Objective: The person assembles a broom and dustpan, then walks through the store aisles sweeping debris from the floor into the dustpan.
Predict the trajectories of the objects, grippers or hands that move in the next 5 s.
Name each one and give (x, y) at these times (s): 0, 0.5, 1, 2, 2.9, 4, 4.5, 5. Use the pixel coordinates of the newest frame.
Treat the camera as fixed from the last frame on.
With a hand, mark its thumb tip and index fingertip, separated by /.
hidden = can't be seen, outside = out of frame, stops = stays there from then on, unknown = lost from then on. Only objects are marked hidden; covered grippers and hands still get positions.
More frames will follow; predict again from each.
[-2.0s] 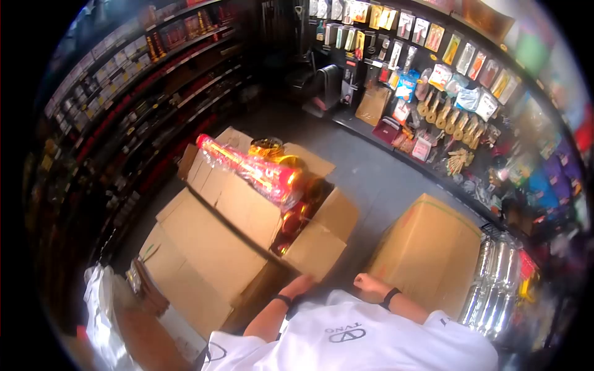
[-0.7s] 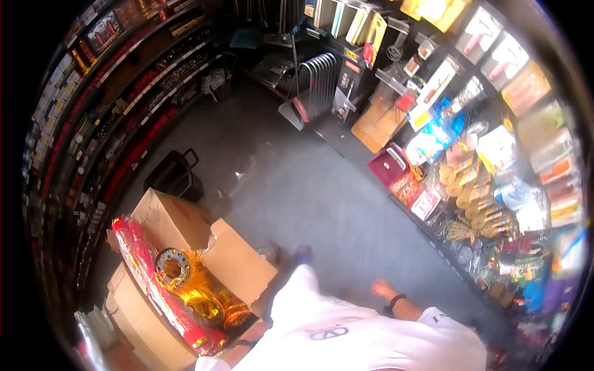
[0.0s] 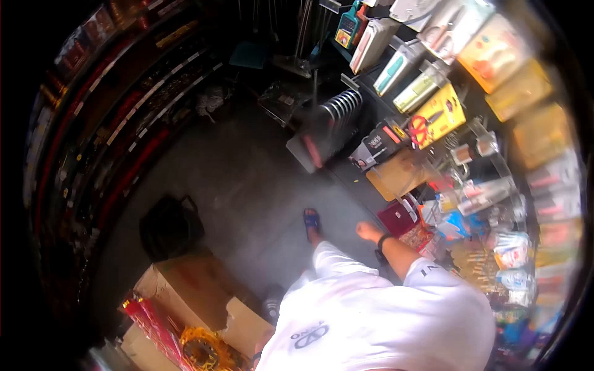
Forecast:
broom with pink head: (313, 152) (313, 152) (314, 148) (303, 166) (320, 170) (277, 210) (290, 202) (298, 189)
left hand: (273, 329)/(274, 331) (232, 188)/(232, 190) (191, 166)/(192, 166) (194, 148)/(196, 149) (316, 111)/(322, 106) (332, 106)/(325, 113) (329, 110)/(326, 113) (324, 116)/(324, 106)
right hand: (358, 229)/(359, 230) (321, 108)/(336, 104) (316, 92)/(332, 91) (317, 110)/(329, 106) (325, 115)/(335, 113) (308, 125)/(313, 128) (308, 125)/(313, 126) (317, 124)/(323, 125)

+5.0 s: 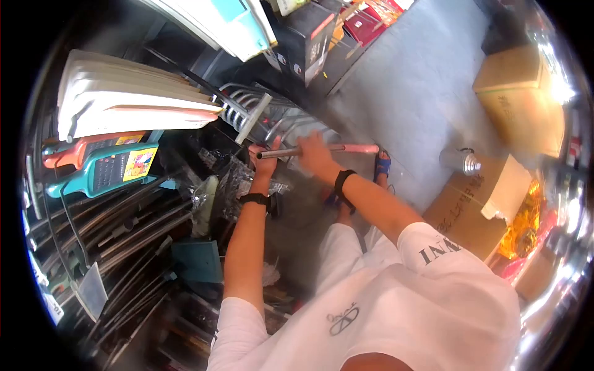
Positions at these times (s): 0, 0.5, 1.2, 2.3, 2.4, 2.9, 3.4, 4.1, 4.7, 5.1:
broom with pink head: (355, 148) (359, 147) (402, 143) (529, 114) (539, 110) (559, 111) (562, 125) (560, 148) (569, 179) (572, 183)
long-handled metal dustpan: (306, 135) (316, 145) (355, 158) (409, 111) (420, 106) (448, 66) (488, 13) (534, 52) (554, 83) (559, 94)
left hand: (281, 142)/(259, 144) (269, 134)/(261, 123) (260, 129)/(250, 117) (512, 146)/(511, 128) (515, 131)/(514, 114) (543, 54)/(538, 50) unknown
right hand: (303, 153)/(302, 142) (317, 177)/(315, 173) (403, 174)/(401, 170) (520, 132)/(518, 126) (531, 122)/(531, 112) (565, 129)/(562, 129) (565, 133)/(564, 132) (567, 170)/(568, 169) (571, 193)/(570, 192) (572, 193)/(573, 192)

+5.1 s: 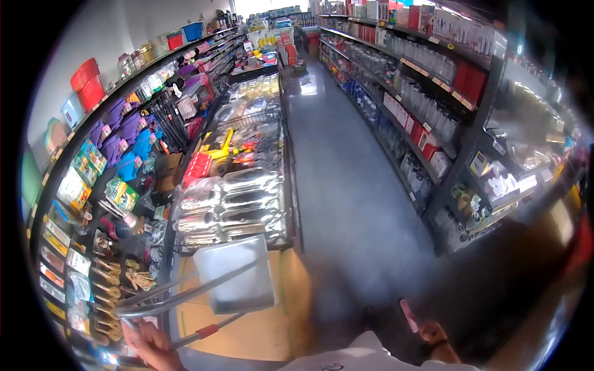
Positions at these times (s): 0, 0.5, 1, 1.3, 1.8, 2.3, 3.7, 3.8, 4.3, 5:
broom with pink head: (409, 315) (434, 270) (412, 197) (400, 171) (373, 116) (352, 90) (316, 61) (315, 61) (308, 58) (307, 64)
long-handled metal dustpan: (235, 275) (365, 185) (340, 116) (325, 109) (329, 81) (315, 78) (302, 70) (302, 70) (299, 59) (302, 66)
left hand: (128, 328)/(129, 311) (253, 197)/(258, 202) (317, 116)/(318, 120) (325, 103)/(324, 108) (311, 75)/(314, 78) (304, 75)/(307, 79) (294, 68)/(296, 69) (294, 68)/(296, 69) (295, 55)/(296, 56) (304, 57)/(302, 58)
right hand: (430, 322)/(428, 323) (445, 274)/(442, 275) (431, 205)/(430, 206) (412, 175)/(413, 177) (385, 124)/(388, 126) (369, 99)/(371, 101) (334, 59)/(337, 60) (333, 59)/(336, 61) (322, 58)/(323, 59) (317, 60)/(318, 60)

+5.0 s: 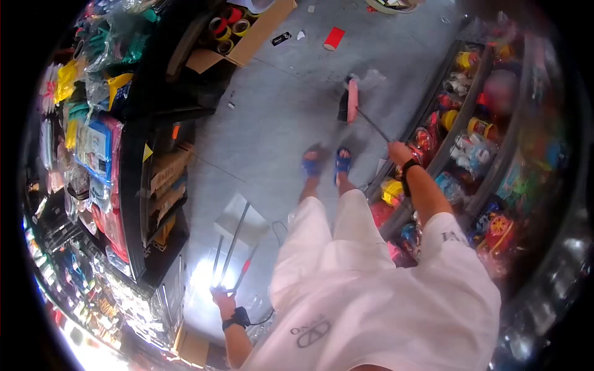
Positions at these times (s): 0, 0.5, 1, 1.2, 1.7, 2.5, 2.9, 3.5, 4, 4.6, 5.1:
broom with pink head: (351, 101) (258, 112) (245, 99) (251, 98) (182, 158) (182, 202) (212, 151) (191, 143) (208, 113) (233, 104) (199, 92)
long-handled metal dustpan: (242, 221) (251, 202) (234, 185) (222, 192) (229, 224) (230, 229) (223, 221) (228, 201) (234, 187) (237, 167) (237, 184)
left hand: (225, 290)/(217, 285) (247, 295)/(246, 293) (226, 277)/(231, 275) (222, 272)/(230, 269) (239, 287)/(248, 283) (252, 281)/(258, 274) (247, 263)/(254, 264) (241, 265)/(248, 263) (243, 247)/(250, 248) (246, 234)/(252, 233) (252, 244)/(259, 245)
right hand: (393, 147)/(392, 147) (326, 131)/(330, 129) (313, 118)/(313, 116) (321, 118)/(331, 122) (225, 146)/(232, 143) (209, 177)/(216, 174) (255, 145)/(271, 146) (240, 151)/(246, 152) (270, 111)/(280, 110) (300, 108)/(312, 112) (238, 102)/(239, 110)

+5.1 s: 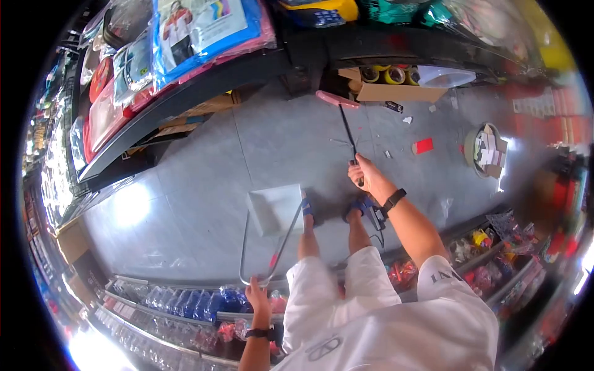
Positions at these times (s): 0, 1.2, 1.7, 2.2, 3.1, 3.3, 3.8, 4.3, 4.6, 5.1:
broom with pink head: (337, 100) (318, 129) (281, 102) (290, 159) (321, 131) (345, 106) (347, 101) (371, 136) (357, 114) (379, 154)
long-handled metal dustpan: (277, 210) (253, 215) (253, 224) (257, 229) (276, 211) (284, 210) (291, 209) (297, 205) (309, 202) (291, 196)
left hand: (252, 278)/(255, 280) (240, 279)/(245, 279) (240, 285)/(247, 287) (238, 286)/(245, 287) (247, 279)/(249, 280) (255, 277)/(255, 277) (262, 279)/(263, 279) (266, 279)/(271, 278) (271, 270)/(275, 270) (242, 268)/(246, 265)
right hand: (358, 154)/(353, 163) (374, 206)/(381, 213) (331, 130)/(340, 143) (347, 195)/(353, 212) (362, 198)/(361, 214) (380, 187)/(376, 203) (397, 125)/(402, 131) (423, 177)/(426, 195) (401, 166)/(401, 181) (396, 228)/(396, 234)

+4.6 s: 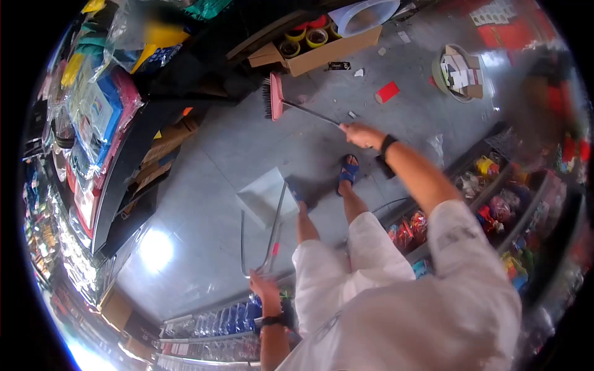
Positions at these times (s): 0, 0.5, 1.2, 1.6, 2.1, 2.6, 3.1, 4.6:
broom with pink head: (276, 96) (323, 122) (375, 133) (368, 77) (413, 120) (351, 94) (420, 74) (450, 61)
long-handled metal dustpan: (266, 197) (248, 198) (276, 205) (329, 174) (349, 134) (315, 139) (306, 134) (437, 76)
left hand: (251, 271)/(258, 269) (226, 277)/(232, 272) (244, 272)/(248, 268) (281, 255)/(286, 252) (294, 214)/(296, 213) (253, 203)/(264, 204) (249, 192)/(256, 192) (449, 100)/(448, 106)
right hand: (342, 126)/(352, 141) (370, 189)/(374, 196) (418, 190)/(418, 193) (390, 127)/(391, 133) (424, 189)/(421, 195) (378, 134)/(375, 134) (446, 142)/(444, 147) (468, 116)/(464, 124)

